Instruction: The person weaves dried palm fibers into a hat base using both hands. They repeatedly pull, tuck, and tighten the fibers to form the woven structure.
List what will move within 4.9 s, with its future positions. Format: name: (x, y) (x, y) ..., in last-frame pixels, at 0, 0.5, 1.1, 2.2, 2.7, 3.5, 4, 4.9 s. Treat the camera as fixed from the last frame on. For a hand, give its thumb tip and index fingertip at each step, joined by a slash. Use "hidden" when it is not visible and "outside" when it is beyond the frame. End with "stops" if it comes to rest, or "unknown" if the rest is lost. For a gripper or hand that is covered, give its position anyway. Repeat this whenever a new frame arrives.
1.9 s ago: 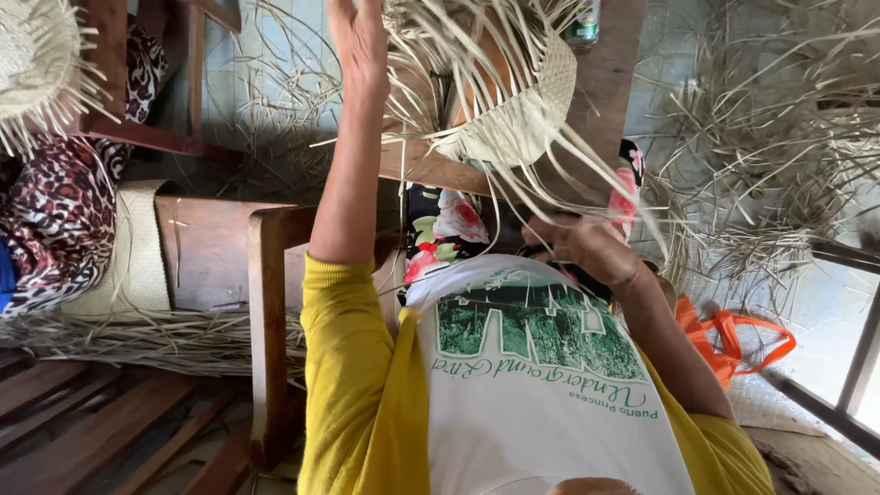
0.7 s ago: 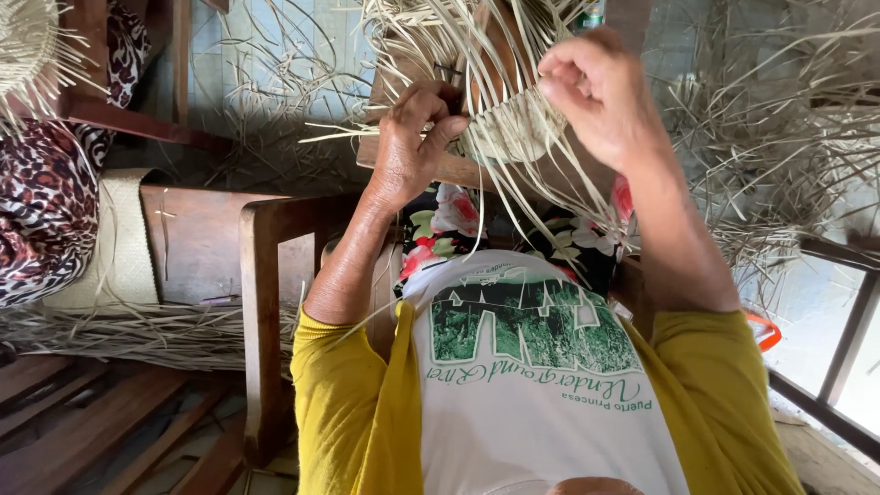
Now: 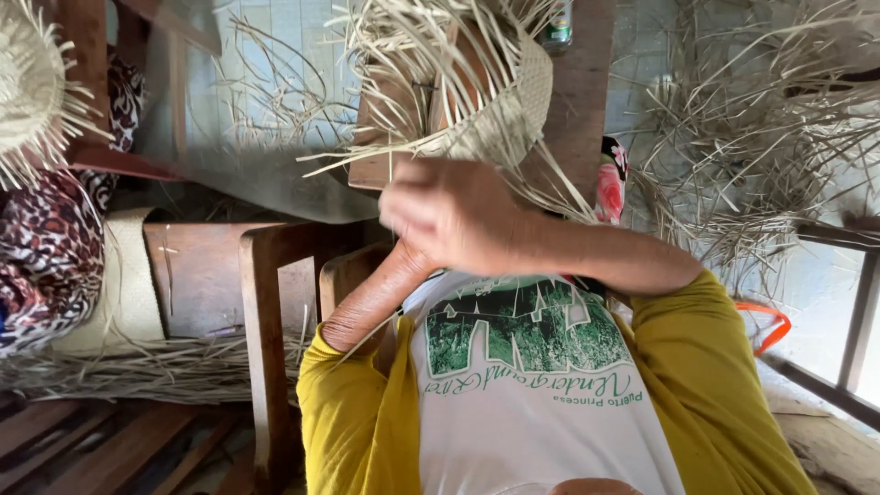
partly woven palm fiber hat: (484, 89) (487, 81) (473, 100) (488, 85) (468, 87) (465, 85) (461, 91) (475, 82)
left hand: (486, 209)/(480, 211) (479, 96)/(473, 92) (439, 128)/(425, 142) (440, 124)/(421, 127) (443, 119)/(428, 118) (448, 114)/(442, 44) (430, 116)/(440, 112) (461, 108)/(434, 119)
right hand: (392, 207)/(410, 215) (496, 116)/(532, 38) (488, 124)/(515, 71) (504, 195)/(528, 147) (484, 93)/(498, 52) (467, 98)/(471, 61) (451, 95)/(469, 95) (465, 118)/(483, 110)

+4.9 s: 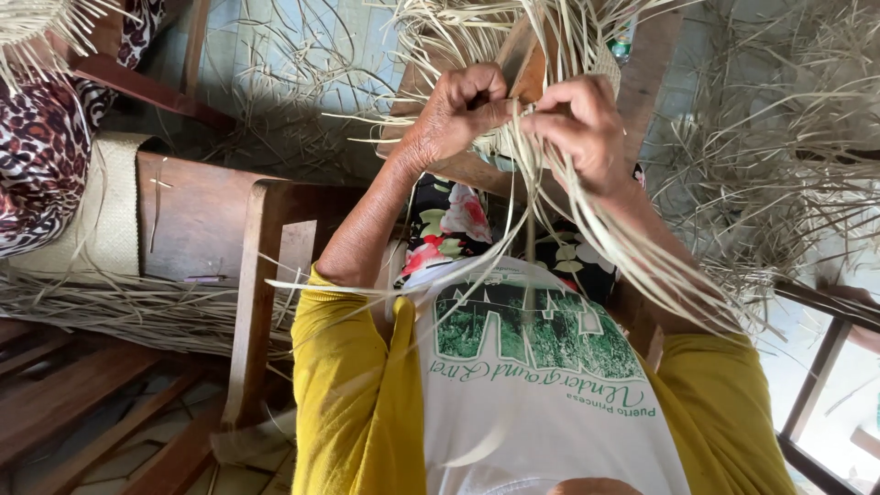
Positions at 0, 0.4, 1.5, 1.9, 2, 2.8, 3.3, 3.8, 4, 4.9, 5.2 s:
left hand: (515, 108)/(487, 113) (525, 113)/(486, 112) (528, 111)/(479, 115) (527, 111)/(480, 116) (524, 108)/(486, 115) (529, 103)/(479, 111) (537, 114)/(496, 37) (512, 57)/(517, 44) (542, 102)/(547, 36) (528, 106)/(539, 49) (555, 106)/(542, 47)
right hand: (515, 120)/(536, 115) (514, 86)/(529, 87) (529, 114)/(545, 114) (541, 75)/(542, 51) (515, 73)/(535, 32) (532, 124)/(549, 115) (539, 80)/(549, 72) (532, 95)/(553, 92) (545, 106)/(551, 108) (548, 96)/(556, 98) (544, 91)/(555, 88)

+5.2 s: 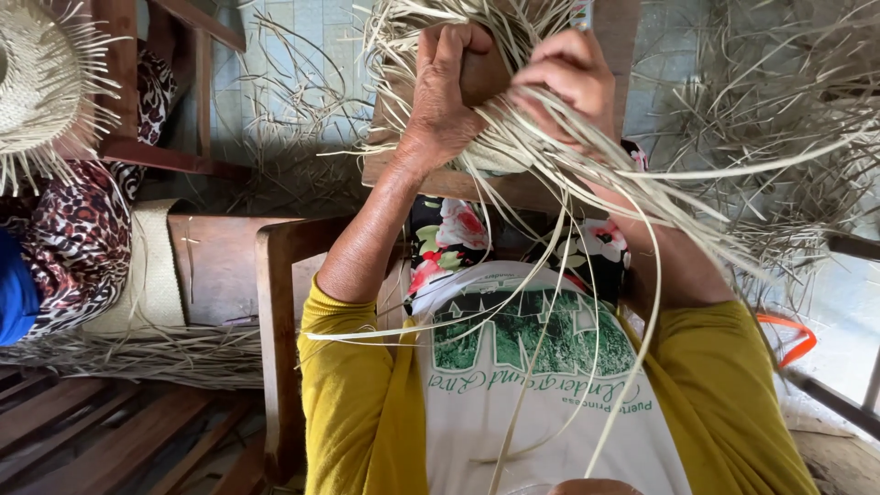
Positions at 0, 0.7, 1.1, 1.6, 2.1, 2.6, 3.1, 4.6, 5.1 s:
partly woven palm fiber hat: (498, 85) (501, 86) (498, 84) (496, 90) (494, 90) (496, 87) (495, 90) (504, 113) (571, 147)
left hand: (516, 98)/(489, 44) (504, 101)/(484, 21) (482, 115)/(502, 23) (499, 107)/(489, 48) (512, 86)/(499, 55) (537, 76)/(504, 53) (522, 85)/(500, 55) unknown
right hand: (506, 85)/(518, 79) (527, 66)/(536, 90) (525, 89)/(522, 69) (526, 89)/(533, 86) (532, 93)/(529, 87) (526, 92)/(528, 77) (520, 74)/(525, 75) (558, 193)/(548, 193) (632, 259)/(654, 240)

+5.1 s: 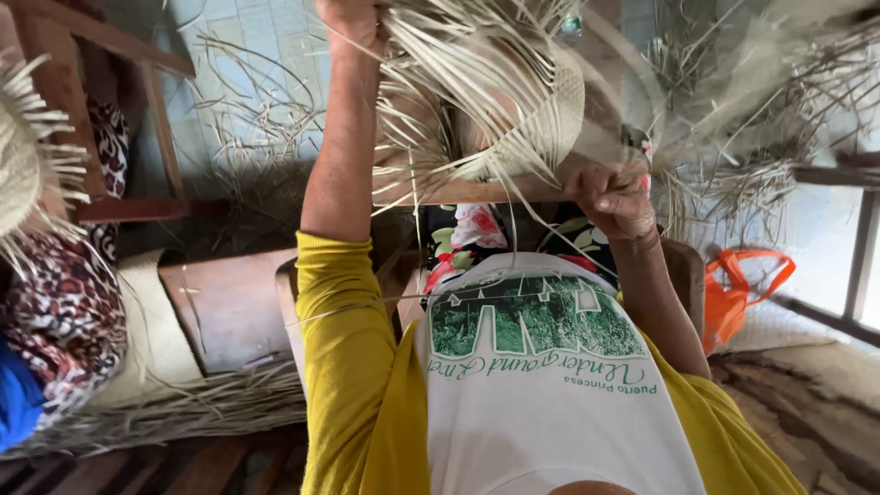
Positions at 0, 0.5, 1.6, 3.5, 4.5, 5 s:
partly woven palm fiber hat: (516, 99) (505, 95) (477, 95) (458, 53) (444, 62) (473, 77)
right hand: (595, 203)/(613, 179) (657, 158)/(738, 132) (589, 61)/(606, 57) unknown

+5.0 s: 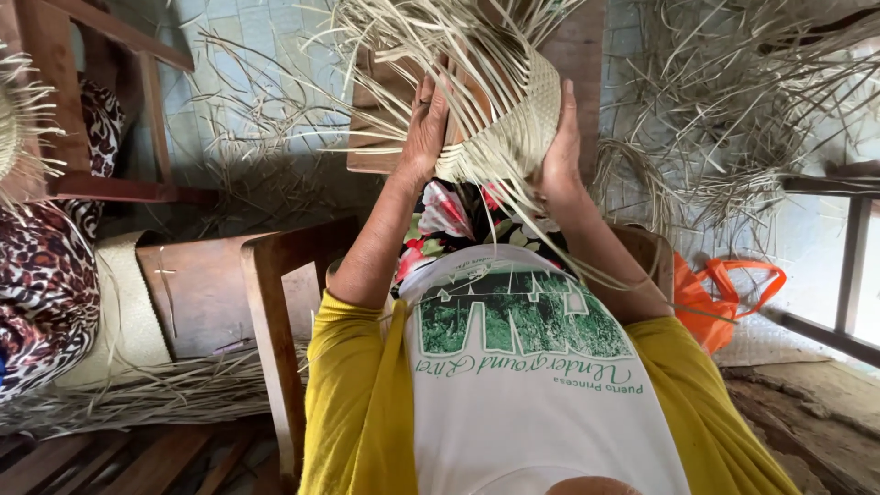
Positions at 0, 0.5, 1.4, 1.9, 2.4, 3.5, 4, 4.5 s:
partly woven palm fiber hat: (498, 103) (479, 97) (485, 101) (489, 101) (483, 96) (479, 101) (475, 84) (475, 91)
left hand: (445, 82)/(436, 54) (413, 83)/(408, 67) (412, 92)/(420, 66) (424, 150)/(423, 132) (507, 203)/(496, 161) (420, 177)/(465, 136) (491, 113)/(483, 99) (451, 135)/(432, 150)
right hand: (570, 88)/(552, 80) (558, 67)/(521, 68) (560, 93)/(554, 89) (549, 111)/(545, 89) (533, 110)/(532, 104) (416, 255)/(422, 260) (525, 87)/(529, 52) (477, 130)/(525, 71)

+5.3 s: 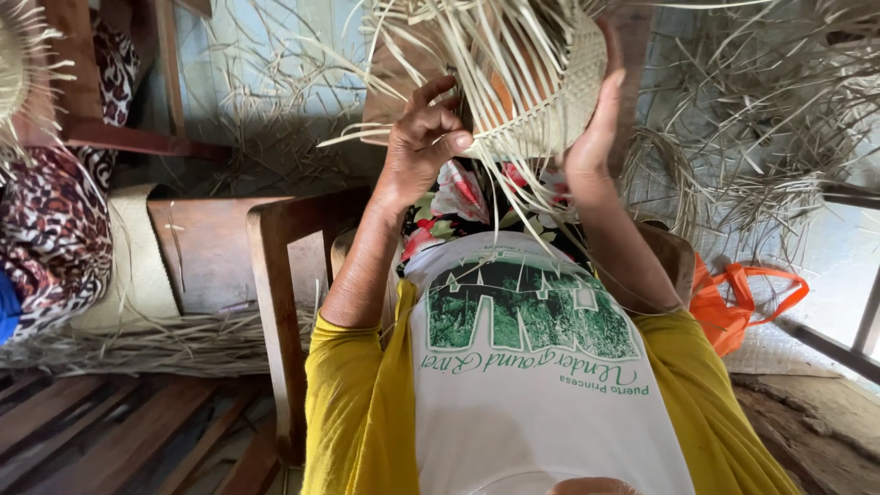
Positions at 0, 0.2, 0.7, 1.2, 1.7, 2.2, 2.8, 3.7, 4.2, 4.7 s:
partly woven palm fiber hat: (531, 83) (540, 81) (544, 82) (529, 81) (525, 81) (541, 79) stops
left hand: (470, 135)/(460, 140) (476, 134)/(470, 137) (478, 131)/(474, 136) (482, 126)/(476, 121) (473, 122)/(473, 133) (488, 131)/(484, 97) (492, 126)/(487, 61) (505, 126)/(482, 115) (510, 122)/(489, 105) (504, 129)/(488, 107)
right hand: (626, 80)/(614, 20) (631, 76)/(612, 15) (623, 80)/(606, 21) (532, 84)/(548, 71) (529, 88)/(544, 67) (557, 88)/(566, 74) (540, 99)/(529, 90) (495, 103)/(516, 106) (504, 115)/(511, 111) (506, 137)/(519, 120)

